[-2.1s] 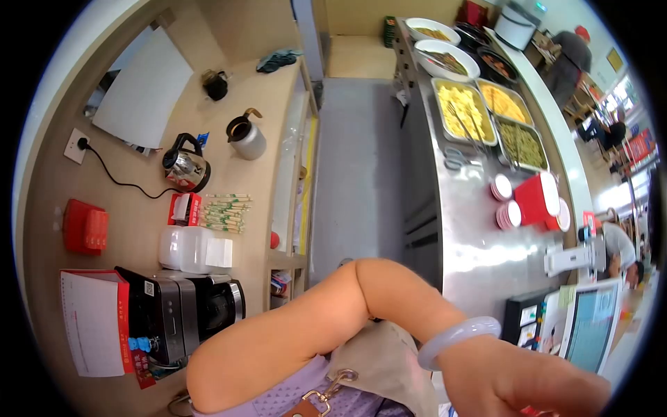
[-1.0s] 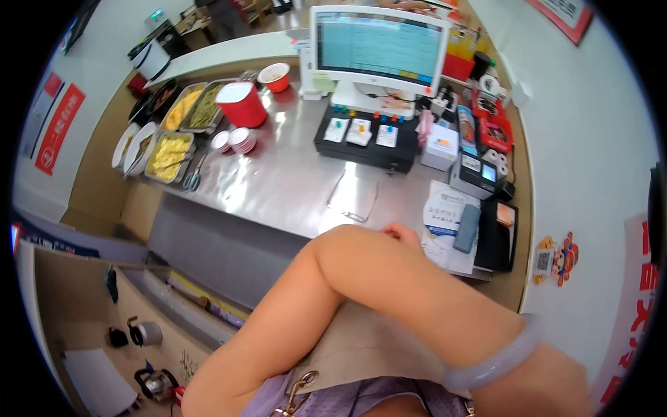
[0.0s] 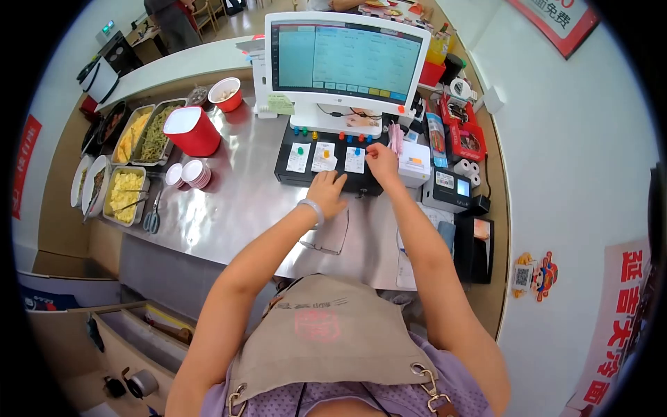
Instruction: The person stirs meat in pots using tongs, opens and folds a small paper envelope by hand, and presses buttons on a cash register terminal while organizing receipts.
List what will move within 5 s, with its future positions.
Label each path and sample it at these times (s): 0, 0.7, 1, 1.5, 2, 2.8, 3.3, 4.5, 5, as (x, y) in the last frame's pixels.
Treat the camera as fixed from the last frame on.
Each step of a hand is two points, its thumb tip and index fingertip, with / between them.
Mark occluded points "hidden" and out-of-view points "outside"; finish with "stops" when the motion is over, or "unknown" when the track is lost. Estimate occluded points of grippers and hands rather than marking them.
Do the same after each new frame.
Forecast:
white paper receipt: (298, 157) (298, 157) (298, 157) (298, 157) (298, 157) (293, 159) (314, 160) (400, 334) hidden
white paper receipt: (324, 157) (324, 157) (324, 157) (324, 157) (324, 157) (311, 154) (315, 161) (400, 334) hidden
white paper receipt: (354, 161) (354, 161) (354, 161) (354, 161) (354, 161) (327, 161) (318, 161) (397, 332) hidden
yellow pin magnet: (326, 153) (326, 153) (326, 153) (324, 152) (322, 146) (319, 136) stops
green pin magnet: (300, 151) (300, 151) (300, 151) (300, 151) (301, 146) (315, 135) stops
left hand: (343, 200)/(345, 175) (341, 191)/(351, 164) (337, 191)/(346, 165) (332, 189)/(343, 165) (325, 192)/(336, 169) (316, 186)/(325, 167) (310, 171)/(313, 171) (287, 317)/(288, 317) (238, 318)/(238, 315)
right hand: (367, 156)/(369, 151) (330, 133)/(333, 128) (324, 139)/(329, 134) (323, 153)/(326, 150) (300, 145)/(301, 138) (323, 151)/(324, 141) (312, 168)/(308, 161) (400, 335)/(404, 333) (399, 303)/(407, 301)

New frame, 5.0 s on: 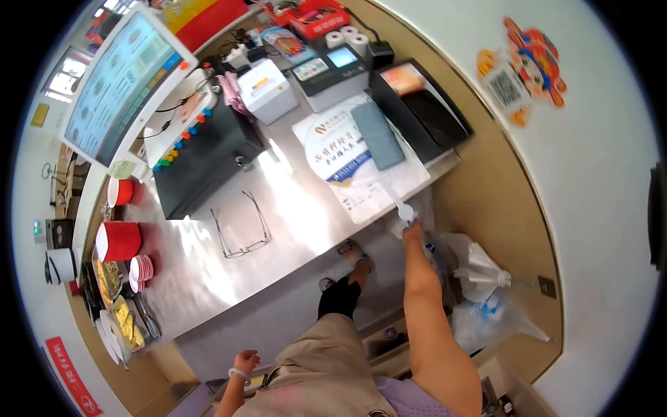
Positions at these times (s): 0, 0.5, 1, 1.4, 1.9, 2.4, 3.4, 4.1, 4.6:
left hand: (255, 356)/(257, 353) (274, 332)/(271, 335) (196, 392)/(196, 398) unknown
right hand: (407, 227)/(414, 218) (411, 268)/(408, 261) outside unknown

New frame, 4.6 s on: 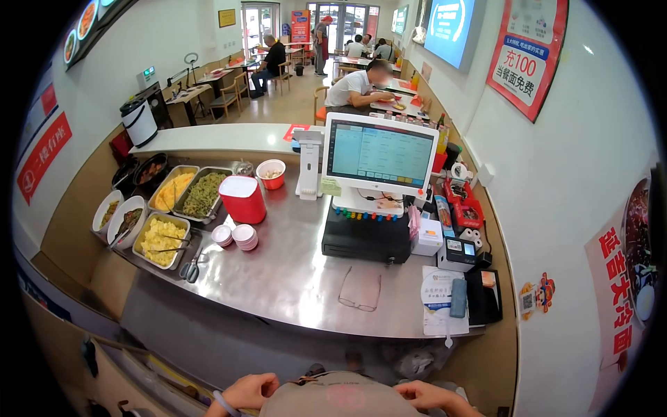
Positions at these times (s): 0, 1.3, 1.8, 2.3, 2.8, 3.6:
left hand: (278, 406)/(281, 397) (339, 372)/(345, 368) (334, 359)/(338, 357) (321, 342)/(327, 341) (319, 334)/(326, 330) (316, 310)/(308, 303)
right hand: (400, 408)/(390, 399) (438, 356)/(426, 355) (430, 343)/(419, 343) (419, 331)/(411, 329) (415, 323)/(412, 322) (420, 314)/(418, 305)

